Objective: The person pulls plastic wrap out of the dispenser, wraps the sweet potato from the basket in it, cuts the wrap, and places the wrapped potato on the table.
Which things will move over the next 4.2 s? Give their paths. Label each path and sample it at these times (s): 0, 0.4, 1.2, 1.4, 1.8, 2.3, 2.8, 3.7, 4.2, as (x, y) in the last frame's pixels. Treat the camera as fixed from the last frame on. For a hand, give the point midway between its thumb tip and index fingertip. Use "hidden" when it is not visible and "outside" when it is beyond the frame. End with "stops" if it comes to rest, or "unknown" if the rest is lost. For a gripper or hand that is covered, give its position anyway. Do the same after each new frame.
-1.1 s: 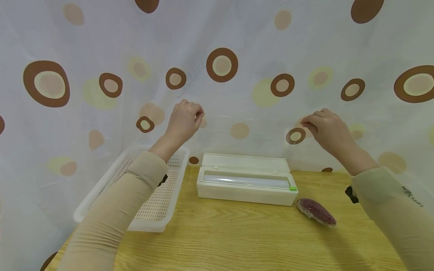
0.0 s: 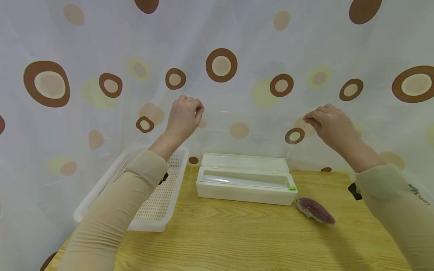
clear plastic wrap sheet: (250, 145) (249, 143) (248, 146) (248, 147) (249, 149) (249, 153) (248, 159) (250, 175) (250, 186)
left hand: (207, 111) (207, 109) (206, 114) (204, 115) (202, 119) (199, 127) (196, 139) (195, 175) (194, 195)
right hand: (307, 122) (308, 120) (304, 125) (305, 127) (308, 131) (310, 137) (312, 147) (320, 170) (321, 188)

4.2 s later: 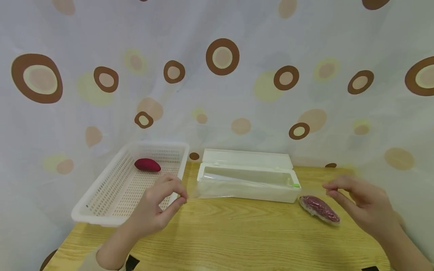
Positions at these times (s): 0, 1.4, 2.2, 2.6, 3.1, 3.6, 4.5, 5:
clear plastic wrap sheet: (252, 187) (248, 214) (247, 226) stops
left hand: (193, 197) (197, 246) (196, 260) (196, 265) (195, 269) (192, 253) (186, 170) (173, 155)
right hand: (329, 190) (315, 228) (304, 255) (299, 260) (297, 262) stops

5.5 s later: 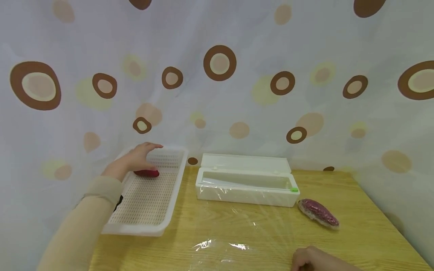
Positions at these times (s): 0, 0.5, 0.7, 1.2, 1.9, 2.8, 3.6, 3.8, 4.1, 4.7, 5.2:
dark red sweet potato: (147, 173) (147, 173) (147, 173) (147, 173) (146, 176) (142, 184) (150, 184) (150, 185) (151, 179) (157, 169) (163, 161)
left hand: (167, 157) (167, 164) (165, 169) (163, 173) (157, 176) (153, 177) (158, 182) (158, 181) (158, 176) (163, 165) (170, 156)

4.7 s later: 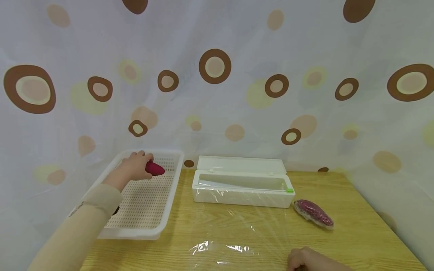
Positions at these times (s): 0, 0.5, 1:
dark red sweet potato: (153, 169) (160, 159) (174, 162)
left hand: (159, 168) (167, 159) (180, 161)

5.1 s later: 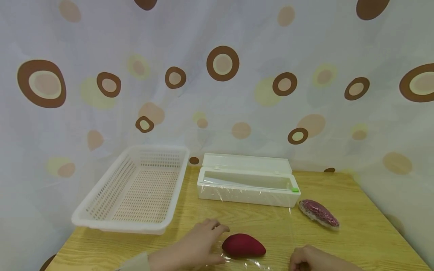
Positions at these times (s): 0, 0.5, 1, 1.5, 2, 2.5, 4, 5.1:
clear plastic wrap sheet: (245, 230) (245, 230) (244, 230) (245, 230) (245, 229) (246, 224) (244, 218) (244, 217)
left hand: (233, 241) (222, 253) (213, 265) (205, 269) (205, 268) (206, 254) (207, 226) (209, 230)
right hand: (294, 270) (294, 270) (295, 270) (294, 270) (295, 270) (296, 260) (287, 231) (287, 235)

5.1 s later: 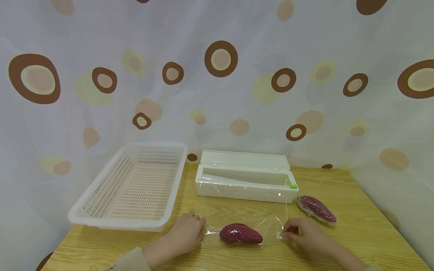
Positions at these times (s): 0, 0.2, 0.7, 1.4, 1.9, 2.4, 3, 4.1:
left hand: (208, 227) (208, 227) (207, 227) (207, 224) (216, 213) (239, 234) (239, 230) (239, 223)
right hand: (285, 231) (290, 226) (283, 218) (250, 224) stops

